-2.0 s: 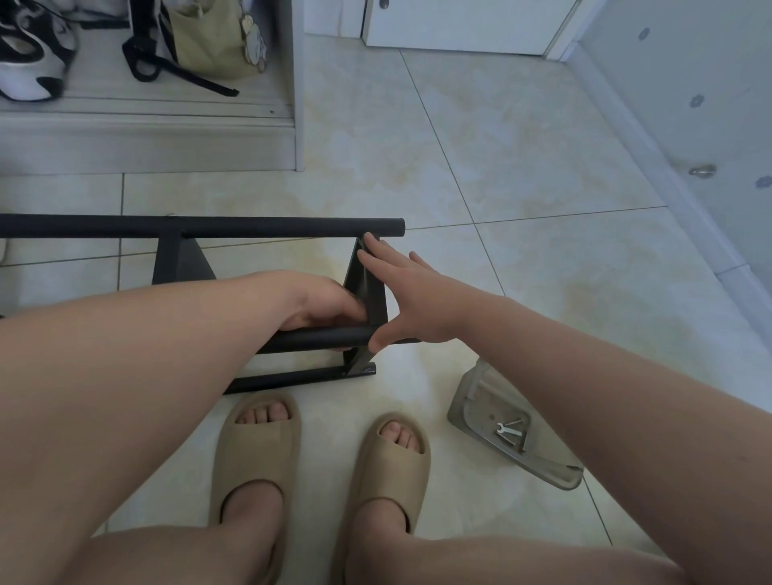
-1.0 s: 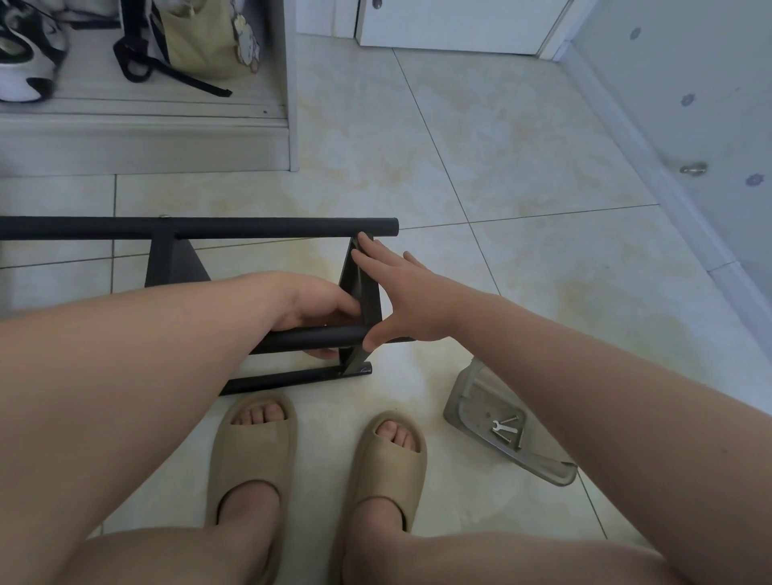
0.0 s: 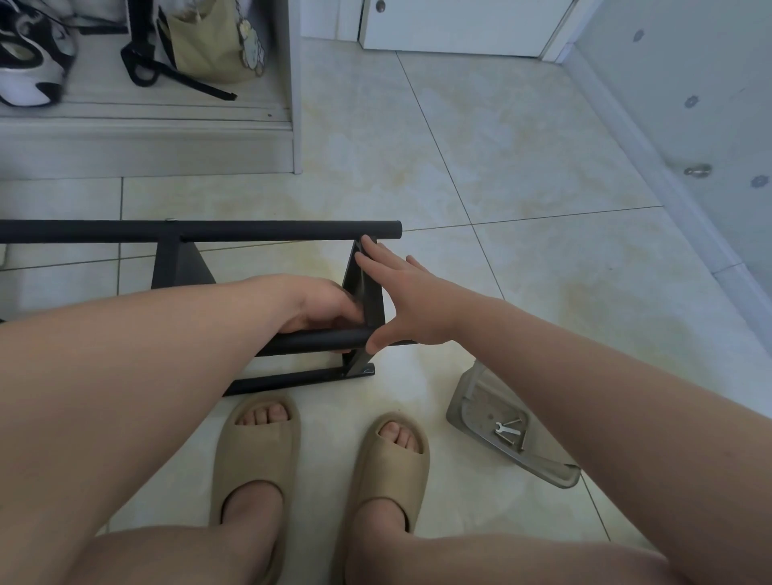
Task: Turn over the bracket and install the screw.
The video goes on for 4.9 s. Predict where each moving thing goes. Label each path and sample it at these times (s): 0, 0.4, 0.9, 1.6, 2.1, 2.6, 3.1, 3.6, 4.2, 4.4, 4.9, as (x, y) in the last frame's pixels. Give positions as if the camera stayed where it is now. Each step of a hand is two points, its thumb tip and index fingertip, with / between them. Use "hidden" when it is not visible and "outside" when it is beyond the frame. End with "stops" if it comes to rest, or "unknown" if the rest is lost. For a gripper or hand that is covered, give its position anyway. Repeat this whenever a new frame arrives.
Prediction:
black metal shelf rack: (183, 269) (183, 269) (184, 268) (184, 267) (183, 267) (183, 267) (183, 267) (188, 268) (188, 286) (188, 284) (187, 292)
left hand: (361, 328)/(368, 334) (365, 323)/(370, 335) (360, 328)/(375, 333) (358, 326)/(373, 332) (359, 328)/(374, 334) (359, 330)/(375, 332) (356, 332)/(373, 330) (343, 314)/(311, 318) (283, 356)/(268, 339) (293, 340)/(272, 331) (331, 294)/(290, 302)
right hand: (362, 350)/(358, 249) (362, 348)/(359, 248) (362, 347)/(359, 247) (361, 347)/(358, 247) (362, 348)/(357, 248) (362, 349)/(359, 248) (363, 348)/(358, 248) (361, 352)/(361, 266) (393, 362)/(381, 317) (390, 347)/(384, 311) (415, 287)/(410, 258)

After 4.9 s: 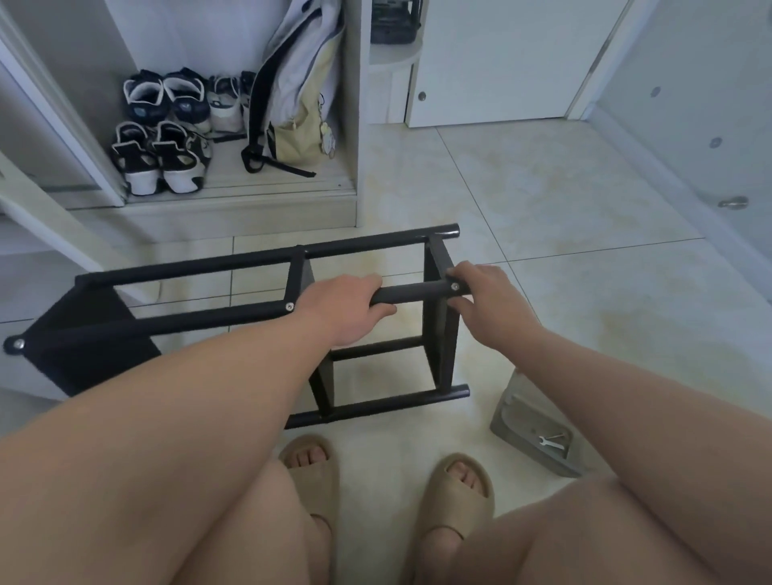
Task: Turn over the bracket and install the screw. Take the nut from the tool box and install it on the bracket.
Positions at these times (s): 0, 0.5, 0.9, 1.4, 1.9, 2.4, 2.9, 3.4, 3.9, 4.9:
black metal shelf rack: (293, 308) (317, 366) (314, 367) (315, 375) (318, 338) (327, 333) stops
silver screw: hidden hidden hidden hidden hidden hidden hidden (556, 416) (469, 377) (445, 400)
left hand: (395, 300)/(369, 304) (383, 299)/(369, 297) (369, 278)/(367, 273) (374, 287)/(370, 266) (425, 389)/(416, 365) (510, 421)/(521, 415) (509, 433)/(511, 430) (518, 423)/(525, 411) (429, 328)/(413, 328) (442, 375)/(431, 391)
right hand: (453, 295)/(449, 276) (449, 297)/(445, 283) (415, 289)/(429, 259) (410, 286)/(424, 263) (467, 363)/(470, 331) (565, 447)/(566, 435) (559, 456)/(554, 447) (566, 426)/(567, 423) (471, 380)/(475, 382) (453, 412)/(450, 409)

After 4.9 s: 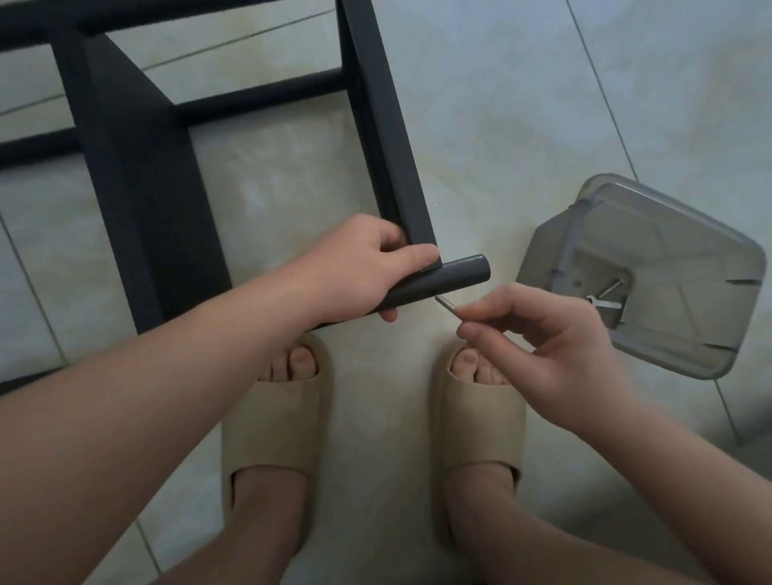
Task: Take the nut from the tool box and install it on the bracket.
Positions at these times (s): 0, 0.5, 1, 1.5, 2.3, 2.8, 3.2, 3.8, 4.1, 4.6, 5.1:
silver screw: (448, 305) (442, 301) (435, 299) stops
right hand: (467, 329)/(461, 322) (458, 325)/(454, 319) (436, 306)/(434, 300) (433, 300)/(448, 310) (431, 299)/(447, 308) (437, 295)/(432, 319) (433, 304)/(445, 304) (429, 305)/(437, 267) (429, 305)/(439, 263) (433, 299)/(443, 261) (438, 293)/(450, 294)

